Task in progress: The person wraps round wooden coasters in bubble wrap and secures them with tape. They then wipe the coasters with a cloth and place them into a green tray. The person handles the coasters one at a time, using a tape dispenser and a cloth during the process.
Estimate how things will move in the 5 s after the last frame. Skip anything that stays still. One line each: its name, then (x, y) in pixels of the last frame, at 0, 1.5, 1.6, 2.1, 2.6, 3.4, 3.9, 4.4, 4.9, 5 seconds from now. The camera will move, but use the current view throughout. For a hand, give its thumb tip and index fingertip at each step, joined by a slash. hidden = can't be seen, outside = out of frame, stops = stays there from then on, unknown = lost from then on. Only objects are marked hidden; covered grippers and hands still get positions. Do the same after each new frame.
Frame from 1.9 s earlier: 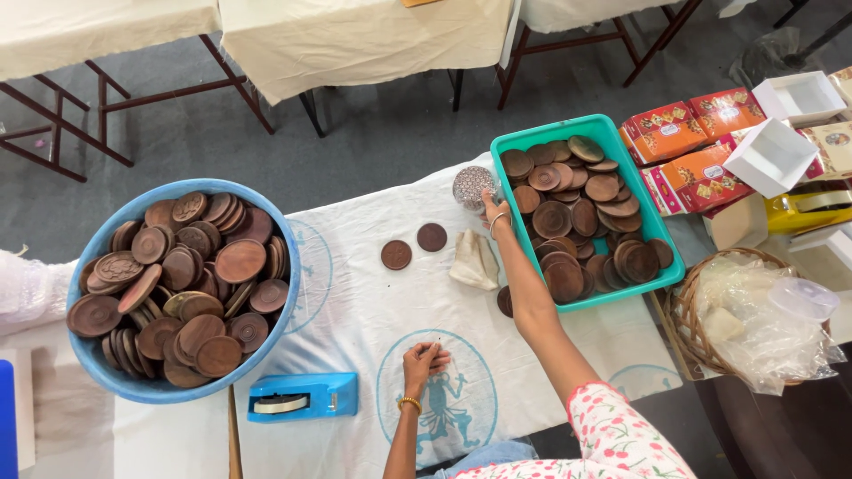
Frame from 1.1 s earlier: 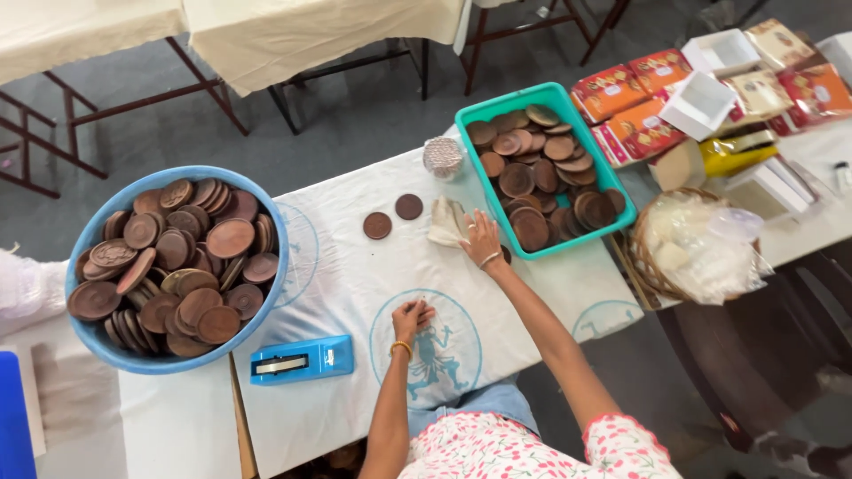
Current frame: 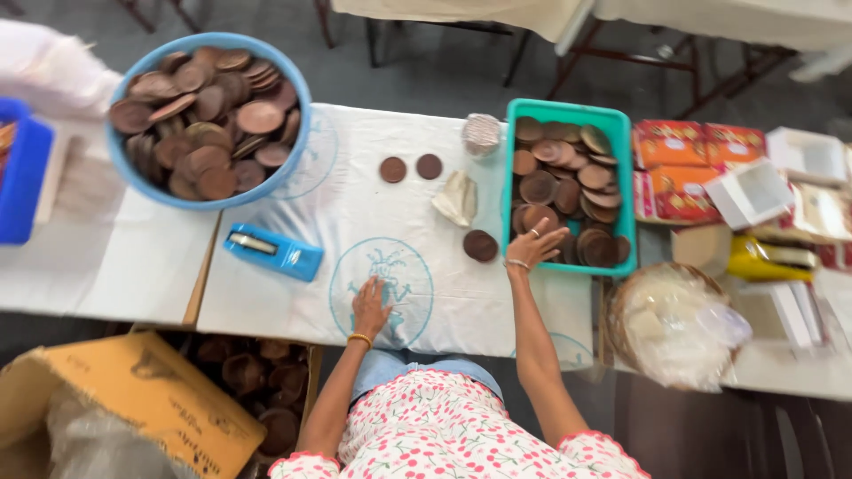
dark brown round coaster: (481, 245) (493, 272) (489, 271) (482, 278) (490, 282) (484, 259) stops
reddish-brown round coaster: (216, 184) (216, 184) (229, 191) (249, 201) (243, 193) (245, 173) stops
left hand: (391, 303)/(381, 279) (274, 213)/(239, 195) (271, 204)/(263, 200) (250, 198)/(242, 198) (274, 190)/(225, 193) (445, 267)/(432, 240) (444, 285)/(436, 262) (449, 284)/(445, 268) (459, 278)/(451, 266) (460, 277)/(453, 264)
right hand: (512, 232)/(547, 217) (480, 282)/(500, 257) (478, 281)/(496, 257) (467, 284)/(500, 267) (478, 277)/(498, 284) (468, 267)/(497, 249) (532, 235)/(570, 220) (546, 233)/(567, 218) (562, 206)/(578, 218) (566, 204)/(575, 216)

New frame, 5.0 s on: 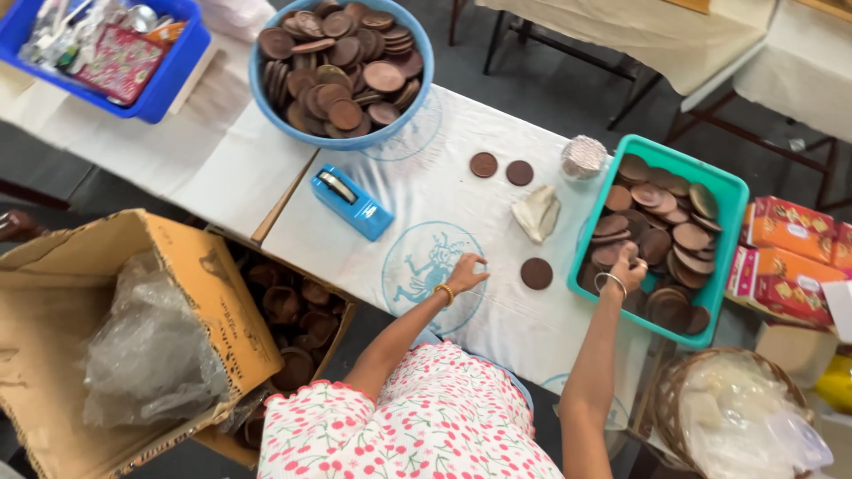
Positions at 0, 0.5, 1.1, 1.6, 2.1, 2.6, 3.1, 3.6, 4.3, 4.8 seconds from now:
cream wiping cloth: (537, 213) (537, 213) (537, 213) (537, 213) (537, 213) (537, 213) (517, 194) (541, 180) (490, 150) (498, 172)
brown wooden bowl: hidden hidden hidden hidden hidden (312, 284) (458, 219) (475, 221) (490, 207) (491, 215)
brown round coaster: hidden hidden (618, 235) (618, 254) (623, 263) (511, 273) (527, 252) stops
left hand: (491, 274)/(488, 260) (467, 283)/(466, 274) (306, 312)/(284, 304) (318, 313)/(289, 317) (297, 315)/(284, 326) (329, 289)/(324, 282) (442, 217)/(440, 212) (465, 251)/(469, 230) (490, 215)/(498, 210) (495, 218)/(502, 211)
right hand: (625, 240)/(630, 256) (652, 254)/(649, 265) (623, 229)/(647, 228) (612, 254)/(639, 254) (598, 257)/(623, 260) (503, 248)/(511, 241) (520, 224)/(528, 212) (533, 192)/(537, 192) (493, 183)/(494, 167) (509, 195)/(516, 178)

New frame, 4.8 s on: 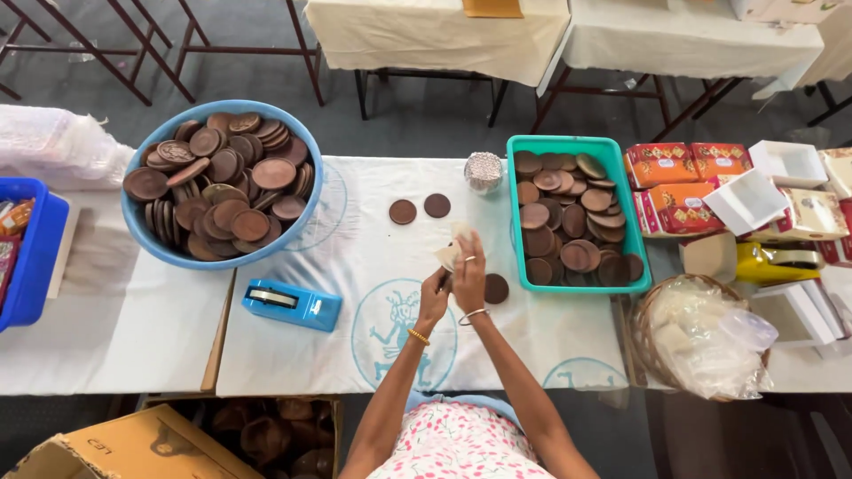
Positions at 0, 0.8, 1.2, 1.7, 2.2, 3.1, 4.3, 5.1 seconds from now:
cream wiping cloth: (453, 249) (472, 247) (471, 251) (465, 261) (461, 251) hidden (491, 275) (477, 264)
brown wooden bowl: (447, 277) (455, 267) (445, 248) (447, 264) (448, 267) (451, 280) (449, 264) (461, 278)
left hand: (453, 278)/(455, 269) (446, 264)/(454, 260) (442, 257)/(447, 253) (441, 257)/(447, 248) (456, 275)/(461, 266) (454, 255)/(447, 264) (428, 262)/(442, 251) (450, 256)/(471, 256)
right hand: (459, 256)/(457, 239) (479, 240)/(470, 221) (470, 245)/(471, 225) (451, 261)/(457, 240) (463, 245)/(461, 235) (450, 263)/(451, 271) (491, 265)/(483, 247) (484, 257)/(481, 256)

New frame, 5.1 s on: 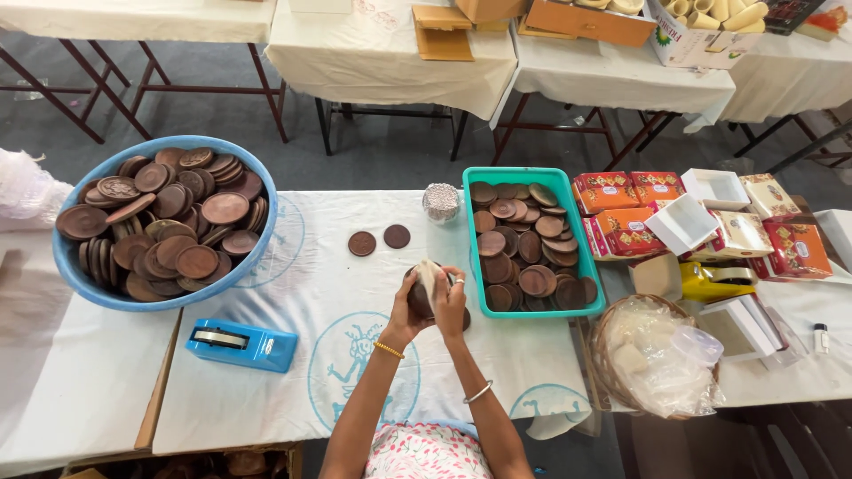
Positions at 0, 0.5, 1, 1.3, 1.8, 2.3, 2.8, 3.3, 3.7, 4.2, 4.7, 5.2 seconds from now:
cream wiping cloth: (427, 277) (412, 284) (417, 312) (423, 285) hidden hidden hidden hidden hidden (458, 263) (431, 266) (428, 304)
brown wooden bowl: (422, 294) (420, 283) (419, 292) (425, 289) (422, 287) (418, 292) (417, 299) (429, 289) (428, 293) (413, 248) (425, 263) (419, 262)
left hand: (410, 272)/(432, 272) (404, 270)/(420, 273) (417, 276)/(421, 272) (416, 271)/(431, 270) (406, 265)/(425, 268) (399, 271)/(418, 273) (400, 278)/(419, 279) (412, 269)/(429, 269) (409, 270)/(427, 272) (373, 229)/(409, 229) (406, 244)/(423, 240) (403, 244)/(411, 239)
right hand: (443, 273)/(441, 272) (412, 295)/(410, 288) (413, 312)/(413, 301) (434, 286)/(432, 273) (423, 284)/(418, 275) (416, 306)/(411, 293) (418, 300)/(412, 284) (435, 292)/(428, 279) (434, 289)/(429, 275) (458, 247)/(462, 237) (437, 257)/(435, 243) (424, 285)/(421, 277)

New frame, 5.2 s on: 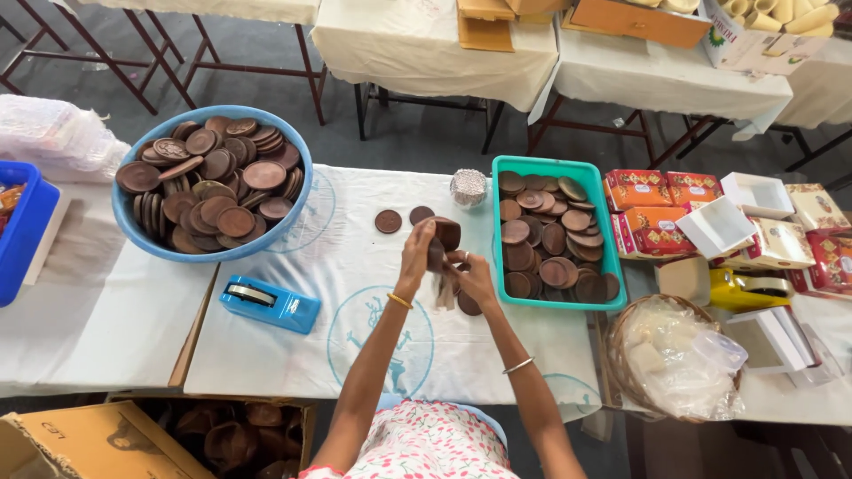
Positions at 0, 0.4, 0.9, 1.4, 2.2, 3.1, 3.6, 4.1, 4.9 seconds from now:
cream wiping cloth: (447, 286) (473, 254) (466, 281) (453, 288) (451, 269) (461, 258) (460, 256) (477, 287) (450, 260)
brown wooden bowl: (442, 243) (441, 250) (446, 259) (449, 262) (459, 268) (452, 248) (457, 266) (456, 265) (451, 270)
left hand: (428, 224)/(436, 221) (422, 229)/(443, 234) (431, 239)/(447, 243) (437, 242)/(447, 240) (438, 243)/(458, 249) (433, 228)/(450, 228) (443, 239)/(459, 244) (443, 242)/(460, 243) (437, 244)/(454, 250)
right hand: (445, 266)/(443, 259) (474, 257)/(482, 251) (431, 289)/(440, 272) (448, 285)/(444, 283) (462, 263)/(462, 255) (468, 261)/(464, 245) (466, 264)/(461, 249) (468, 281)/(463, 273) (455, 271)/(452, 255)

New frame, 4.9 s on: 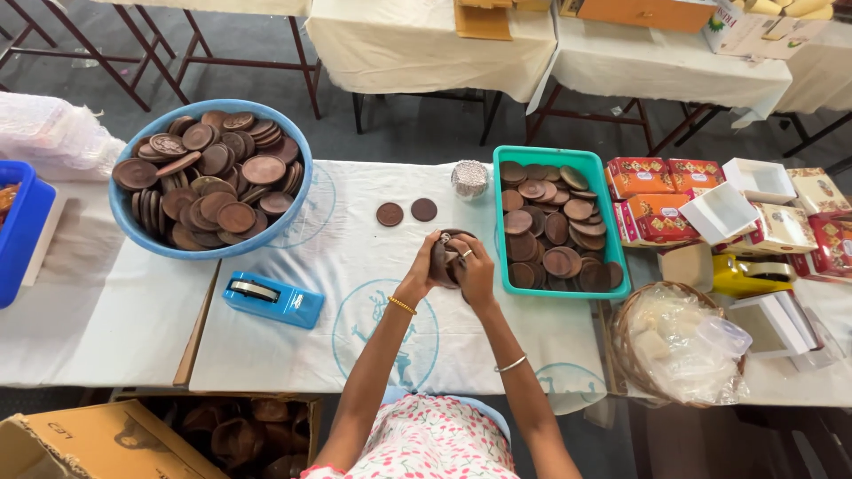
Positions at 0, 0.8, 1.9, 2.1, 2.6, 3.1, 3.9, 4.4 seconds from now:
cream wiping cloth: (449, 247) (509, 245) (447, 269) (445, 273) (444, 263) (468, 265) (446, 256) (444, 240)
brown wooden bowl: (450, 258) (448, 267) (441, 259) (442, 258) (436, 264) (445, 276) (441, 269) (445, 243)
left hand: (435, 232)/(452, 238) (424, 240)/(431, 252) (436, 236)/(440, 250) (433, 243)/(432, 262) (418, 244)/(430, 265) (426, 239)/(430, 264) (433, 252)/(446, 252) (422, 228)/(441, 224)
right hand: (454, 259)/(450, 243) (496, 229)/(497, 232) (457, 238)/(444, 232) (460, 242)/(449, 246) (454, 242)/(439, 239) (476, 247)/(462, 244) (451, 253)/(455, 230) (442, 249)/(456, 225)

